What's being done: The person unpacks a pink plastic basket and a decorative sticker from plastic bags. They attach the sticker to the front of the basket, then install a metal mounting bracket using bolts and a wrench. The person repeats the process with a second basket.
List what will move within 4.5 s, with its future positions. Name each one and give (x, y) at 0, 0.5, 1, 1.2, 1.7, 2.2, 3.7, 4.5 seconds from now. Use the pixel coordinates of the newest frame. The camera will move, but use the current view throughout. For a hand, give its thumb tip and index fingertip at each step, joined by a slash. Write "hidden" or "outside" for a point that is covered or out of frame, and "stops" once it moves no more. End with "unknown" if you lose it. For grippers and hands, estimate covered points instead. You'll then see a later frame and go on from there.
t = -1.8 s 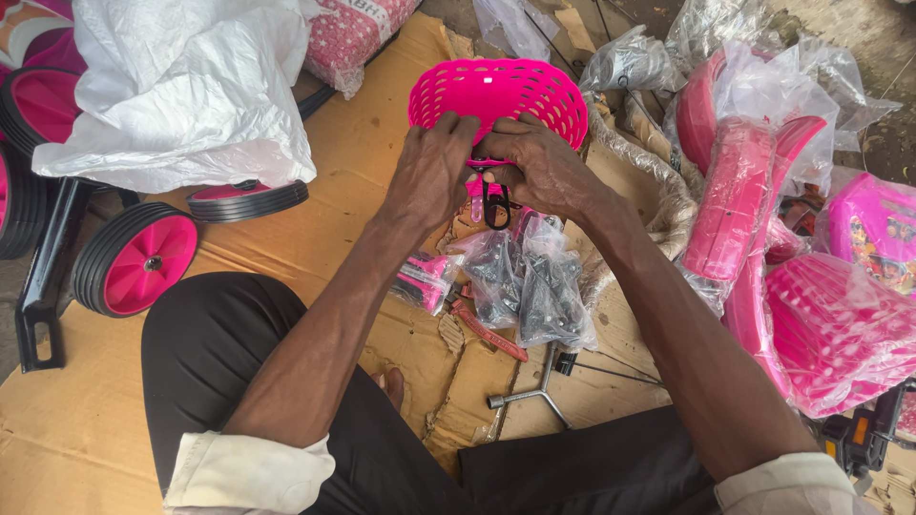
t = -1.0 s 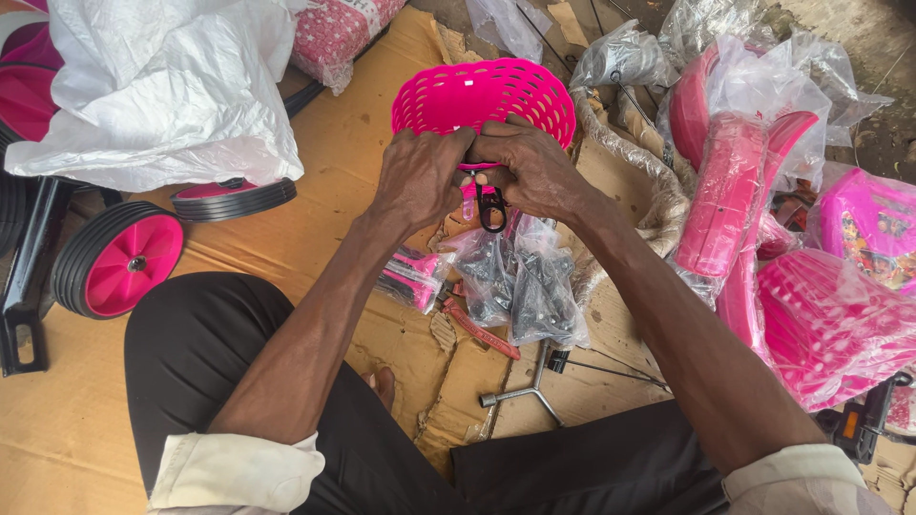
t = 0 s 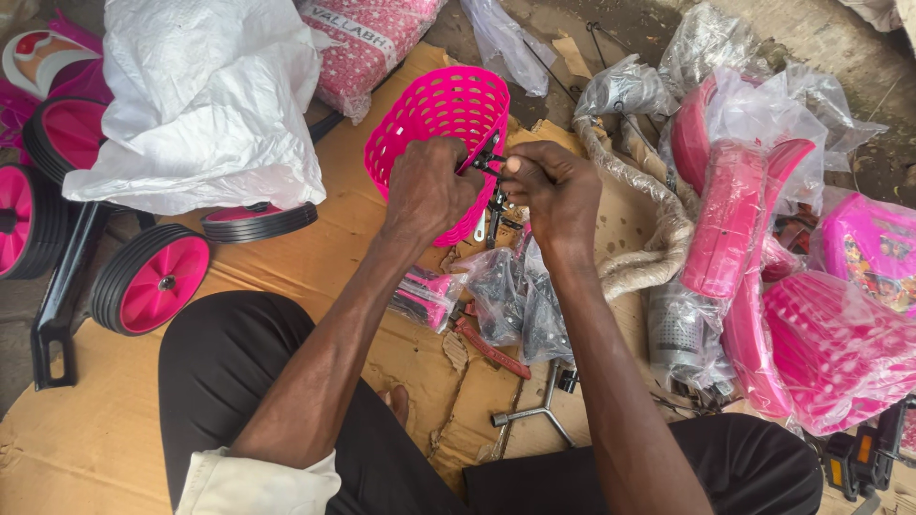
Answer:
right hand: (510, 160)/(510, 152) (492, 169)/(492, 158) (491, 167)/(493, 162) (489, 178)/(490, 164) (494, 179)/(490, 166) stops

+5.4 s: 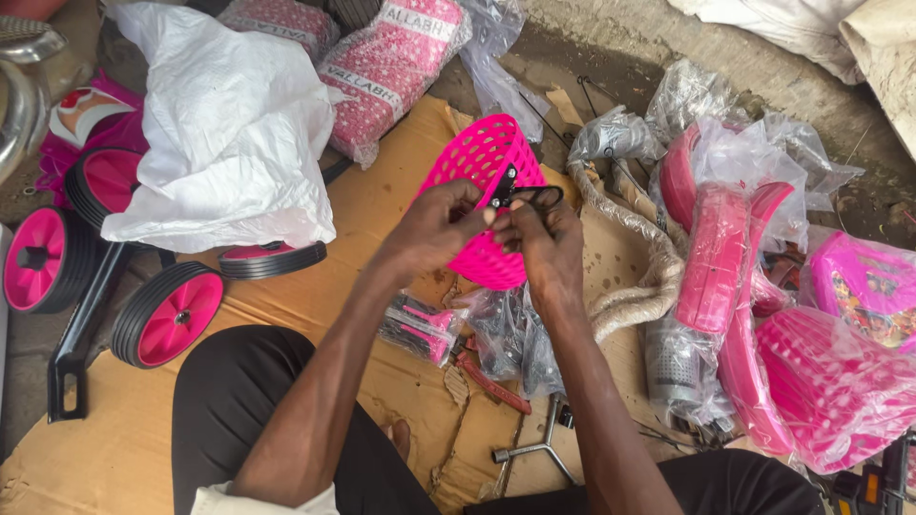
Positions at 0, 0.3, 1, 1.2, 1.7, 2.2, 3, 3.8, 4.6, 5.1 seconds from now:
pink plastic basket with black bracket: (487, 197) (490, 199) (469, 202) (448, 194) (447, 178) (444, 182) (455, 184) stops
Y-shaped metal socket wrench: (545, 446) (545, 446) (545, 446) (545, 446) (545, 437) (577, 351) (542, 217) (538, 232) (535, 236) (537, 226)
left hand: (487, 203)/(484, 211) (449, 157)/(477, 194) (455, 162)/(454, 204) (443, 152)/(443, 182) (455, 150)/(440, 178) (477, 184)/(465, 184) (491, 210)/(484, 204) (508, 206)/(490, 202) (508, 215)/(490, 205) (502, 212)/(487, 206)
right hand: (522, 203)/(514, 203) (484, 225)/(480, 222) (490, 211)/(485, 241) (510, 313)/(507, 309) (547, 433)/(533, 407) (585, 362)/(588, 351) (553, 232)/(538, 214) (552, 213)/(590, 210) (562, 233)/(545, 229) (559, 237)/(554, 209)

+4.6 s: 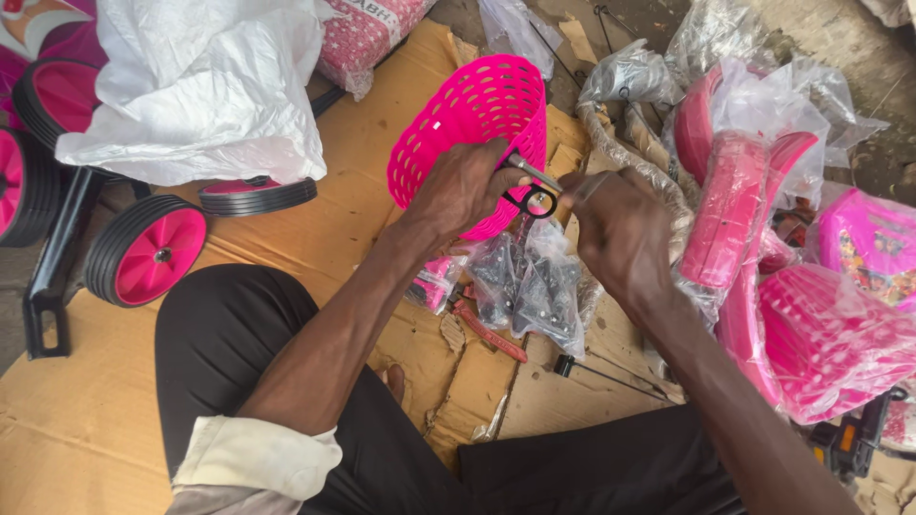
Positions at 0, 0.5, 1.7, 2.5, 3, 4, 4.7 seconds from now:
Y-shaped metal socket wrench: (563, 192) (569, 179) (568, 187) (569, 198) (575, 200) (573, 209) (568, 205)
left hand: (525, 171)/(505, 159) (519, 167)/(502, 161) (515, 169)/(504, 153) (512, 174)/(502, 168) (523, 193)/(502, 151) (516, 195)/(512, 154) (509, 186)/(523, 164)
right hand: (583, 192)/(564, 186) (580, 195)/(578, 164) (588, 199)/(600, 183) (570, 176)/(572, 219) (587, 186)/(577, 198) (574, 195)/(606, 191) (557, 192)/(572, 213)

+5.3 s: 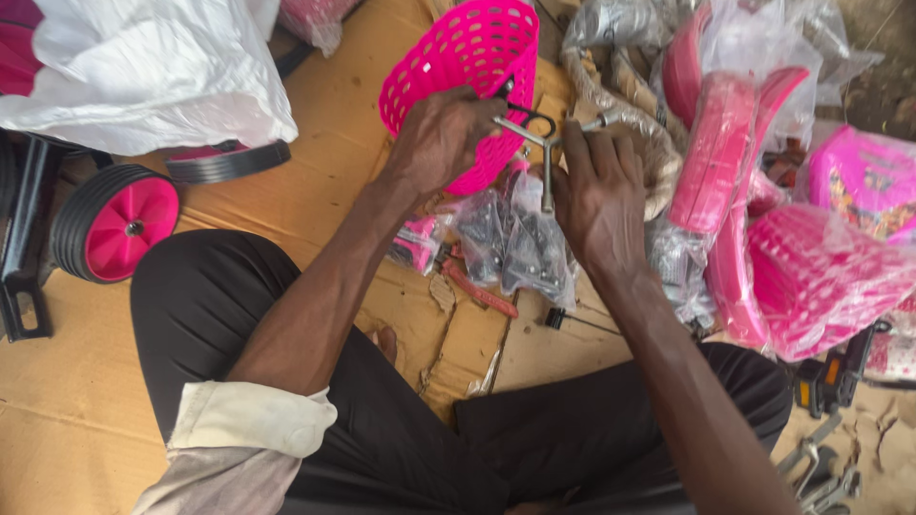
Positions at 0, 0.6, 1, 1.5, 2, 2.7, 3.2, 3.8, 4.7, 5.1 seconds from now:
Y-shaped metal socket wrench: (548, 143) (545, 141) (540, 133) (534, 134) (534, 140) (532, 132) (534, 146) (524, 167) (569, 129) (562, 123)
left hand: (473, 127)/(505, 104) (481, 129)/(499, 106) (482, 128)/(496, 112) (471, 118)/(492, 101) (468, 126)/(490, 105) (479, 130)/(476, 97) (475, 140)/(457, 133) (463, 144)/(456, 134) (478, 146)/(484, 108) (476, 147)/(492, 112)
right hand: (549, 165)/(573, 128) (547, 163)/(583, 132) (545, 128)/(540, 146) (543, 162)/(559, 116) (548, 114)/(534, 160) (557, 157)/(537, 113) (541, 153)/(533, 140) (536, 150)/(527, 158) (574, 140)/(567, 117) (578, 132)/(560, 111)

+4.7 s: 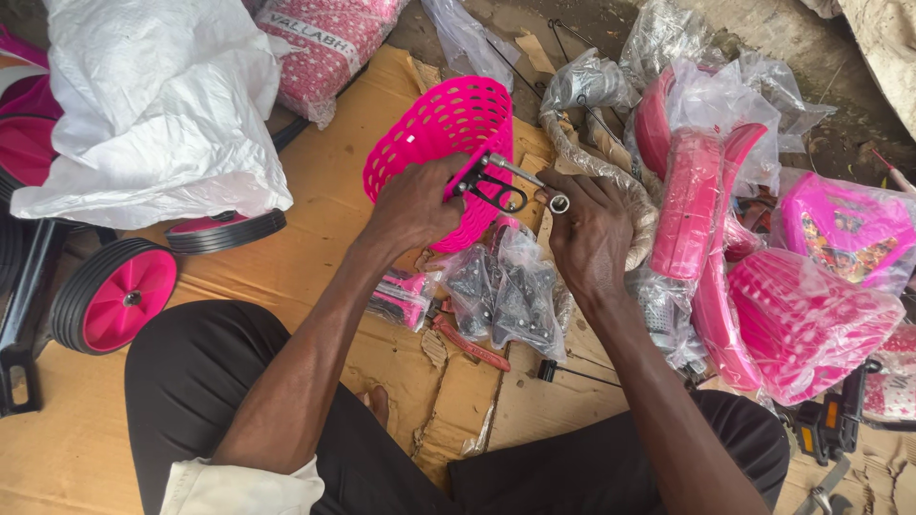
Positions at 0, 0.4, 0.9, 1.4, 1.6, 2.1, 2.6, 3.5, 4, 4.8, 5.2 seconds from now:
pink plastic basket with black bracket: (441, 157) (443, 159) (441, 165) (442, 173) (445, 168) (457, 173) (454, 171) (64, 148) outside outside outside
Y-shaped metal socket wrench: (548, 189) (541, 185) (540, 195) (530, 210) (532, 217) (531, 240) (530, 235) (492, 286) (491, 289) (487, 283) (479, 295)
left hand: (465, 207)/(468, 172) (463, 208)/(477, 175) (469, 190)/(475, 171) (467, 193)/(469, 184) (467, 197)/(475, 186) (478, 214)/(480, 196) (478, 209)/(475, 198) outside outside (208, 347)/(193, 342) (343, 289)/(333, 285)
right hand: (554, 199)/(546, 178) (557, 192)/(538, 174) (566, 214)/(533, 185) (556, 214)/(530, 194) (533, 213)/(526, 202) (522, 232)/(523, 224) (535, 229)/(522, 242) (500, 296)/(496, 280) (501, 296)/(495, 282) (498, 291)/(494, 280) (580, 292)/(584, 273)

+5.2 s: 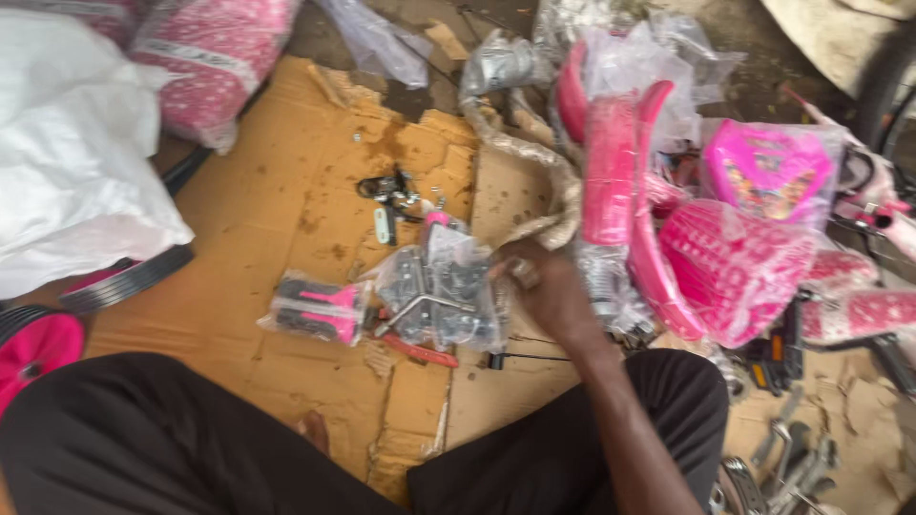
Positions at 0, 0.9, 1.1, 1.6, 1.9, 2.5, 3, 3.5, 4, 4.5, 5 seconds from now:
pink basket in clear plastic bag: (733, 269) (508, 149) (343, 212) (332, 172) (317, 205) (293, 198) (258, 194) (270, 186) (306, 199) (264, 191) (249, 194)
left hand: (287, 310)/(275, 308) (223, 189)/(213, 147) (349, 161)/(334, 122) (282, 196)/(268, 131) (284, 197)/(277, 138) (330, 173)/(321, 126) (319, 148)/(308, 150) (349, 151)/(332, 162) (387, 203)/(362, 209) (356, 168)/(344, 174) (100, 86)/(115, 93)
right hand: (518, 274)/(518, 255) (576, 238)/(551, 197) (449, 238)/(413, 231) (462, 225)/(439, 198) (400, 207)/(404, 172) (429, 171)/(429, 164) (408, 146)/(406, 124) (415, 135)/(424, 128) (442, 159)/(437, 133) (388, 179)/(384, 178) (427, 212)/(436, 229)

